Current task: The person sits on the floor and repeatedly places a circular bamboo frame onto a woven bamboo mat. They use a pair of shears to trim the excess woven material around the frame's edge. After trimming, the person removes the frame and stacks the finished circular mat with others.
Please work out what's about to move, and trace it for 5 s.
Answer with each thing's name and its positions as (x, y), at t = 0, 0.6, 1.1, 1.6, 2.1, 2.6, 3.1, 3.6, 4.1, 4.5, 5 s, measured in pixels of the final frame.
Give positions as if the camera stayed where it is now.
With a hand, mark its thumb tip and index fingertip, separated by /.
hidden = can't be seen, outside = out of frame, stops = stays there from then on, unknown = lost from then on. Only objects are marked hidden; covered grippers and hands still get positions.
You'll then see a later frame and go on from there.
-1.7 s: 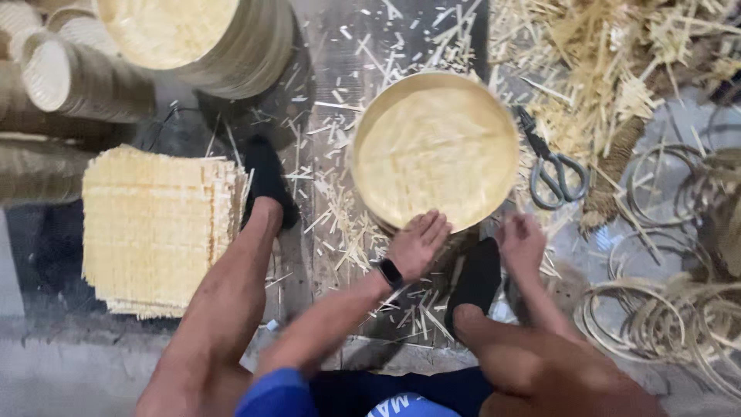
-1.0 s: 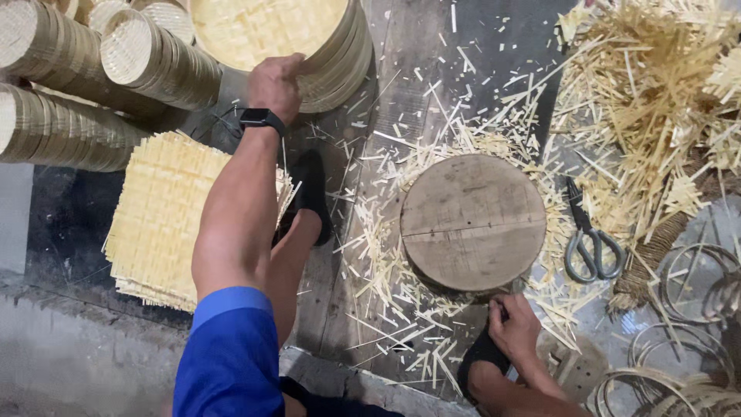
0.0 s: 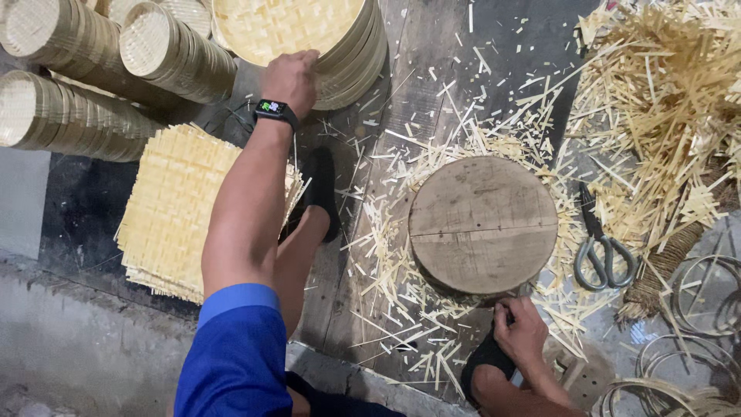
round woven bamboo tray: (289, 12) (282, 44) stops
square woven bamboo mat: (188, 211) (188, 211) (201, 208) (194, 212) (418, 176) (476, 222) (479, 222) (490, 224) (469, 220) (454, 217) (464, 223)
left hand: (304, 71)/(314, 62) (290, 113)/(300, 71) (266, 257)/(239, 250) (233, 237)/(226, 240) (361, 296)/(362, 289) (408, 223)/(386, 205) (408, 225)/(401, 218) (419, 235)/(417, 236) (405, 231)/(387, 233) (400, 224)/(385, 215) (410, 228)/(378, 194)
right hand: (498, 305)/(502, 302) (501, 305)/(503, 301) (520, 282)/(510, 286) (486, 307)/(477, 310) (562, 292)/(540, 284) (528, 266)/(544, 263) (464, 270)/(472, 237) (467, 271)/(475, 239) (507, 275)/(525, 245) outside outside

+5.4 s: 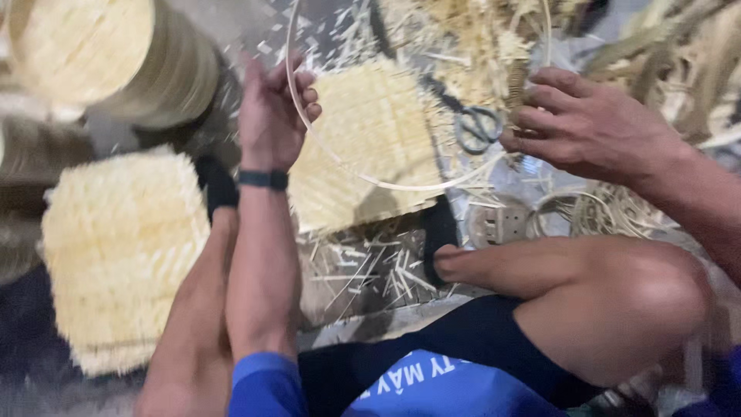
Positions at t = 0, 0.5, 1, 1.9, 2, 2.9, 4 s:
circular bamboo hoop frame: (417, 64) (351, 100) (329, 113) (353, 149) (353, 147) (353, 143) (356, 148)
left hand: (249, 67)/(298, 66) (234, 133)/(252, 140) (219, 147)/(240, 153) (251, 154)/(265, 171) (253, 153)/(266, 171) (294, 168)/(289, 162) (298, 180)/(294, 172)
right hand: (541, 135)/(502, 126) (458, 24)/(440, 32) (428, 46)/(423, 38) (424, 67)/(433, 103) (428, 71)/(433, 105) (414, 124)/(416, 118) (416, 128)/(419, 126)

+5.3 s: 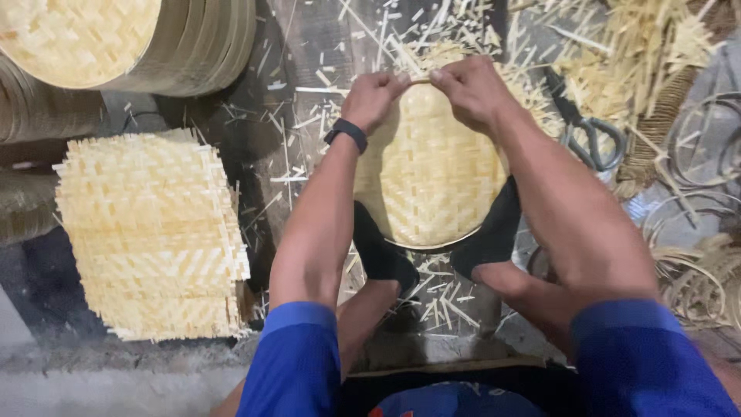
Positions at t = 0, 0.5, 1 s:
square woven bamboo mat: (428, 164) (421, 166) (420, 179)
left hand: (404, 83)/(396, 103) (399, 83)/(393, 94) (348, 115)/(328, 105)
right hand: (433, 83)/(443, 99) (472, 91)/(469, 112) (346, 106)/(373, 120)

